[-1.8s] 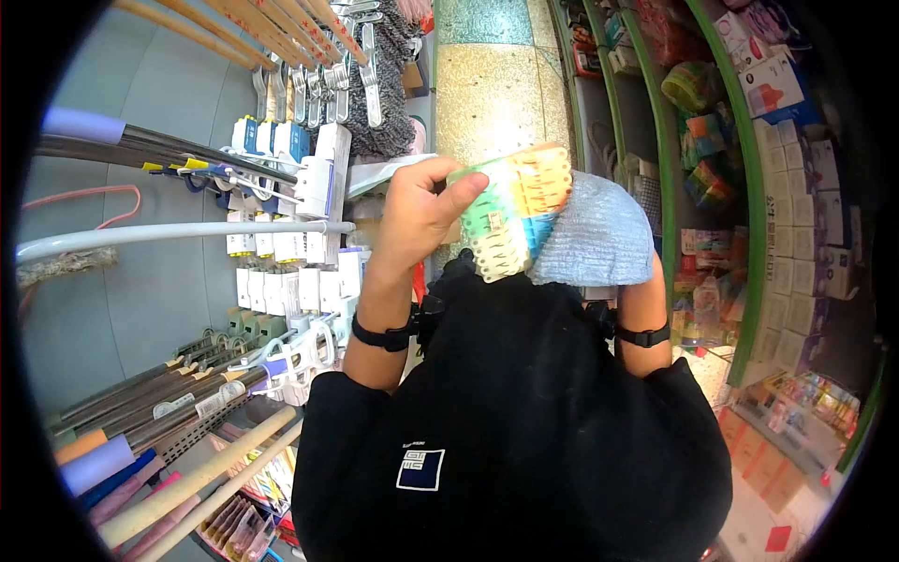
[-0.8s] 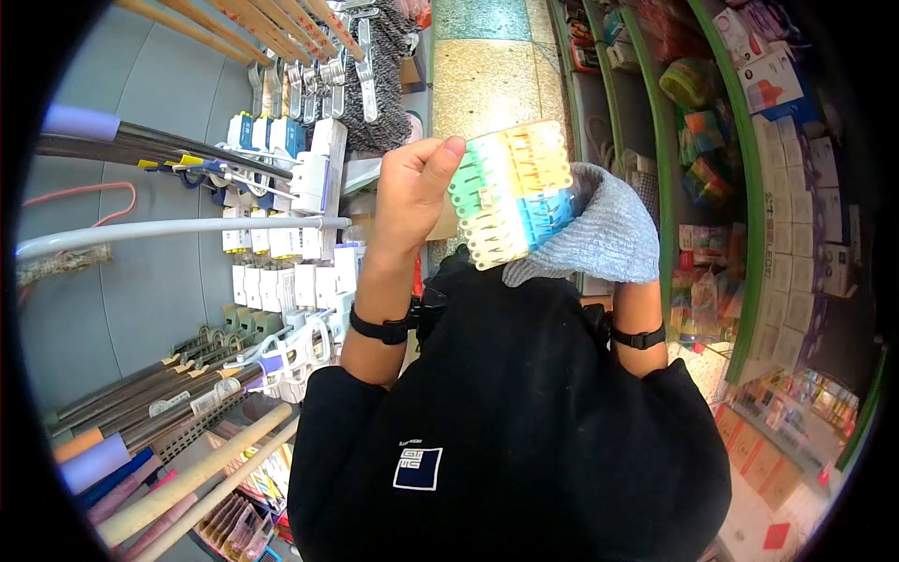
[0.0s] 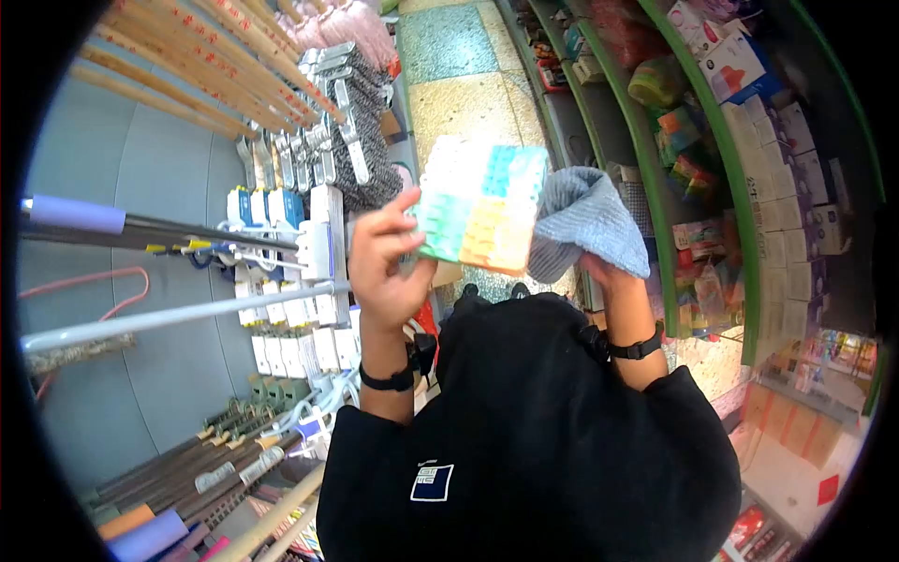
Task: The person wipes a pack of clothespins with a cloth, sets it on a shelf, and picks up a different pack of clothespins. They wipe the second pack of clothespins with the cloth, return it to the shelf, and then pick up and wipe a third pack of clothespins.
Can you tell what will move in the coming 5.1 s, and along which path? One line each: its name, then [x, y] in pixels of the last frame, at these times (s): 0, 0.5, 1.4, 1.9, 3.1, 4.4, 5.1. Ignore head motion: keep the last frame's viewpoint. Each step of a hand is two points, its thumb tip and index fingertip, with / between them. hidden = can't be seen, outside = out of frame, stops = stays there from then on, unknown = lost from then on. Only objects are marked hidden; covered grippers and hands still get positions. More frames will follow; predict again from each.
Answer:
blue cleaning cloth: [587, 221] [601, 235] [675, 220] [659, 265] hidden [604, 361] [574, 380]
square pack of small multicolored clothespins: [480, 205] [541, 205] [660, 126] hidden hidden hidden hidden
red-labeled pack of large pastel clothespins: [698, 236] [698, 236] [698, 236] [698, 236] [701, 238] [653, 379] [663, 382]
left hand: [438, 242]/[419, 235] [509, 242]/[510, 218] [650, 120]/[654, 117] [687, 126]/[689, 123] [687, 227]/[685, 224] [639, 339]/[626, 335] [639, 359]/[631, 352]
right hand: [572, 207]/[570, 177] [572, 226]/[576, 198] [683, 213]/[682, 202] [622, 289]/[628, 311] [582, 360]/[580, 374] [620, 353]/[621, 362] [595, 387]/[601, 387]

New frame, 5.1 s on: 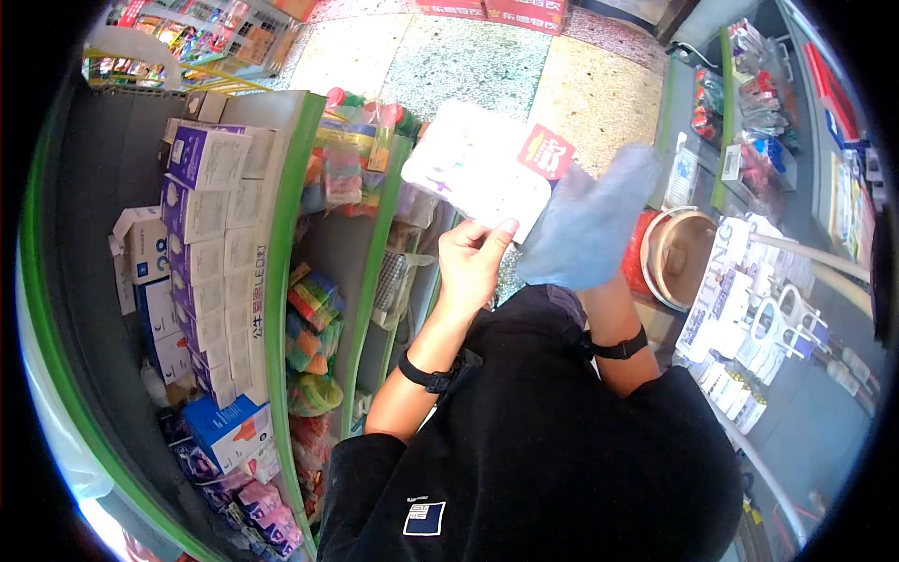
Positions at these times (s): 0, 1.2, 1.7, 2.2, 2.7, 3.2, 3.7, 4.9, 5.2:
blue cleaning cloth: [590, 225] [592, 225] [580, 209] [611, 217] [624, 239] [549, 214] [540, 207] [594, 238] [585, 204]
red-labeled pack of large pastel clothespins: [485, 169] [480, 183] [486, 188] [445, 172] [443, 171] [432, 171] [420, 196] [425, 187] [443, 171]
left hand: [508, 220]/[512, 230] [496, 244]/[503, 238] [522, 248]/[517, 257] [472, 227]/[483, 214] [479, 243]/[486, 226] [503, 271]/[503, 262] [481, 280]/[485, 283] [497, 276]/[502, 258] [504, 257]/[507, 244]
right hand: [567, 195]/[557, 185] [588, 197]/[583, 180] [595, 168]/[582, 158] [590, 186]/[581, 161] [550, 242]/[531, 197] [532, 264]/[522, 199] [508, 232]/[495, 209] [578, 214]/[569, 191] [589, 166]/[576, 141]

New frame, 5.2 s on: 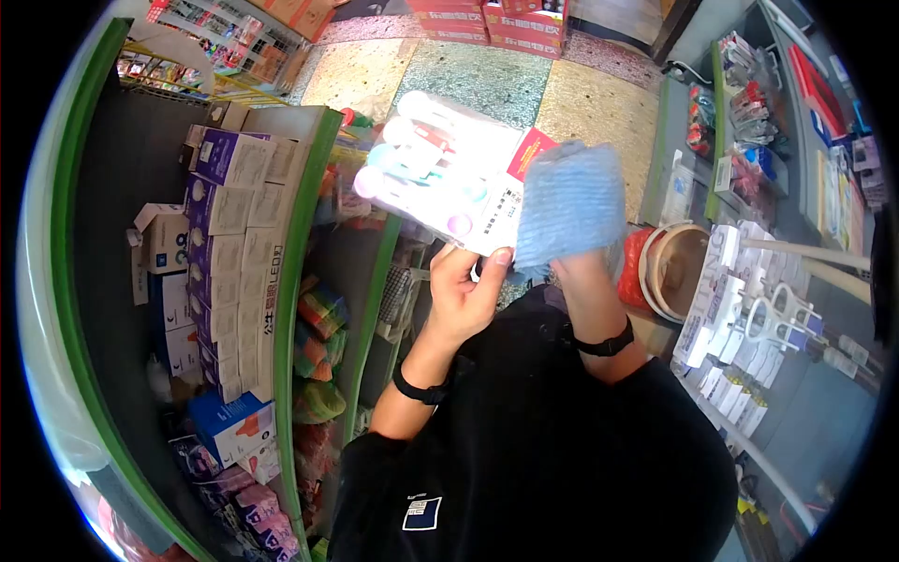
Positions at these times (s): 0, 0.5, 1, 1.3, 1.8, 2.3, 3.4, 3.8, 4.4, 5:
blue cleaning cloth: [570, 204] [581, 187] [563, 227] [565, 218] [558, 240] [527, 237] [532, 180] [570, 203] [511, 207] [540, 173]
red-labeled pack of large pastel clothespins: [447, 173] [459, 213] [486, 218] [477, 241] [439, 200] [407, 212] [422, 229] [408, 214] [456, 171] [442, 220]
left hand: [499, 251]/[502, 240] [443, 267]/[462, 247] [413, 257]/[428, 251] [421, 201]/[453, 190] [401, 214]/[432, 194] [305, 252]/[330, 198] [320, 239]/[387, 194] [378, 262]/[384, 224] [469, 227]/[451, 190] [412, 241]/[422, 224]
right hand: [572, 170]/[561, 149] [561, 188]/[562, 168] [536, 192]/[525, 175] [534, 200]/[518, 180] [508, 293]/[495, 225] [469, 252]/[470, 172] [484, 231]/[495, 170] [543, 193]/[544, 159] [472, 263]/[463, 212] [512, 184]/[511, 151]

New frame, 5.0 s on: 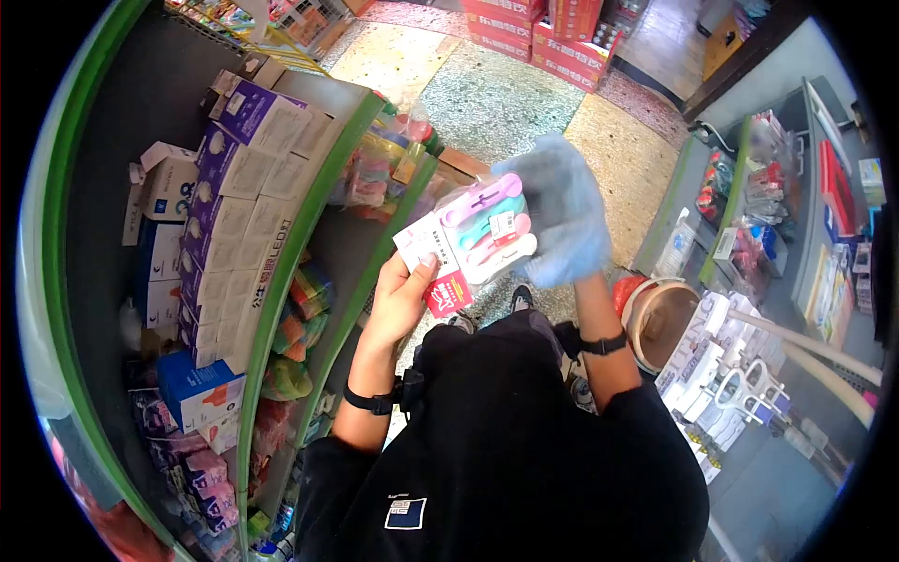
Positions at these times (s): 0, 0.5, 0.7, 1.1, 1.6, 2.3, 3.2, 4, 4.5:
blue cleaning cloth: [565, 211] [534, 243] [538, 232] [571, 260] [598, 284] [658, 258] [689, 59] outside outside
red-labeled pack of large pastel clothespins: [468, 239] [476, 252] [454, 267] [351, 291] [325, 260] [327, 271] stops
left hand: [432, 252]/[444, 236] [459, 280]/[466, 268] [424, 283]/[434, 274] [330, 297]/[340, 288] [299, 266]/[309, 262] [474, 208]/[476, 226] outside unknown
right hand: [536, 216]/[541, 182] [505, 245]/[515, 205] [526, 235]/[543, 206] [554, 258]/[575, 229] [589, 293]/[615, 265] [639, 244]/[657, 221] [678, 62]/[685, 39] outside outside

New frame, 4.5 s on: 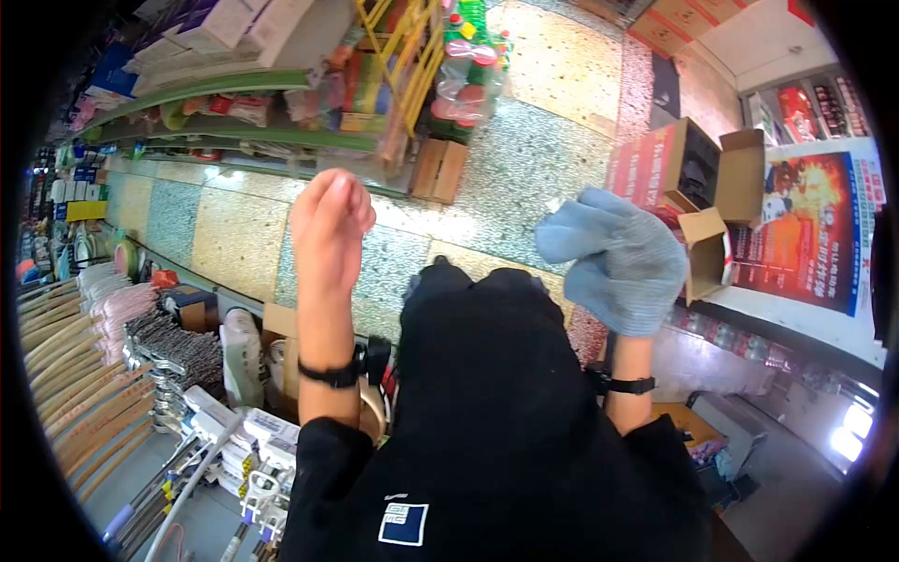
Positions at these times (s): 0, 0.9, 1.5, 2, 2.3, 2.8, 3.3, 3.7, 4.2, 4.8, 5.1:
blue cleaning cloth: [618, 259] [582, 178] [400, 173] [336, 244] [292, 241] [240, 231] [237, 189] [276, 173] [274, 201] [323, 164] [320, 157]
red-labeled pack of large pastel clothespins: hidden [300, 130] [340, 198] [274, 241] [210, 255] [224, 244] [197, 252] [209, 226] [209, 249] [220, 236] [210, 231]
left hand: [338, 182]/[348, 186] [286, 114]/[298, 120] [389, 237]/[347, 234] [289, 287]/[293, 272] [235, 307]/[225, 291] [276, 301]/[238, 286] [208, 342]/[218, 280] [219, 314]/[220, 266] [262, 317]/[199, 308] [234, 330]/[219, 283] [208, 331]/[216, 263]
right hand: [596, 248]/[606, 210] [541, 169]/[549, 133] [373, 203]/[357, 189] [362, 277]/[328, 273] [269, 220]/[246, 181] [226, 239]/[212, 208] [190, 205]/[188, 188] [226, 189]/[216, 184] [238, 208]/[228, 190] [274, 180]/[269, 154] [263, 144]/[252, 145]

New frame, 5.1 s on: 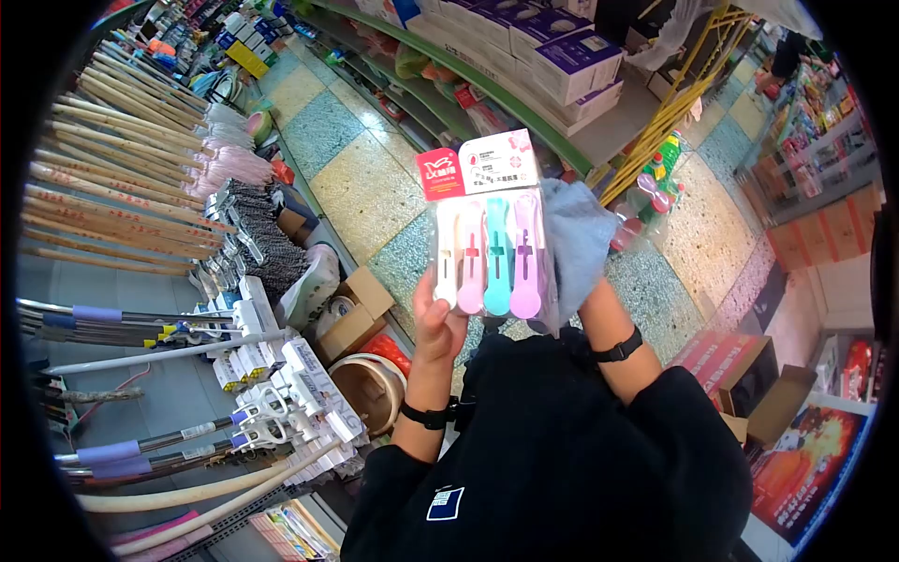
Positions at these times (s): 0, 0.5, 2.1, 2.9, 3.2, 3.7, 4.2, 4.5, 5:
blue cleaning cloth: [576, 239] [539, 250] [466, 300] [508, 251] [508, 240] [531, 254] [530, 255] [527, 256] [479, 262]
red-labeled pack of large pastel clothespins: [486, 228] [483, 247] [413, 247] hidden hidden hidden hidden hidden hidden
pack of small pastel clothespins: hidden hidden hidden [576, 141] [576, 141] [576, 141] [576, 154] [508, 170] [433, 264]
left hand: [443, 297]/[454, 244] [487, 288]/[463, 227] [410, 253]/[405, 228] [522, 71]/[502, 42] [535, 85]/[531, 71] [563, 173]/[558, 133] [570, 164]/[560, 130] [488, 187]/[478, 138] [450, 235]/[449, 228]
right hand: [545, 196]/[531, 186] [497, 242]/[495, 213] [441, 274]/[443, 236] [504, 255]/[509, 240] [498, 241]/[499, 231] [519, 245]/[521, 231] [520, 257]/[522, 237] [516, 255]/[516, 236] [463, 258]/[463, 252]

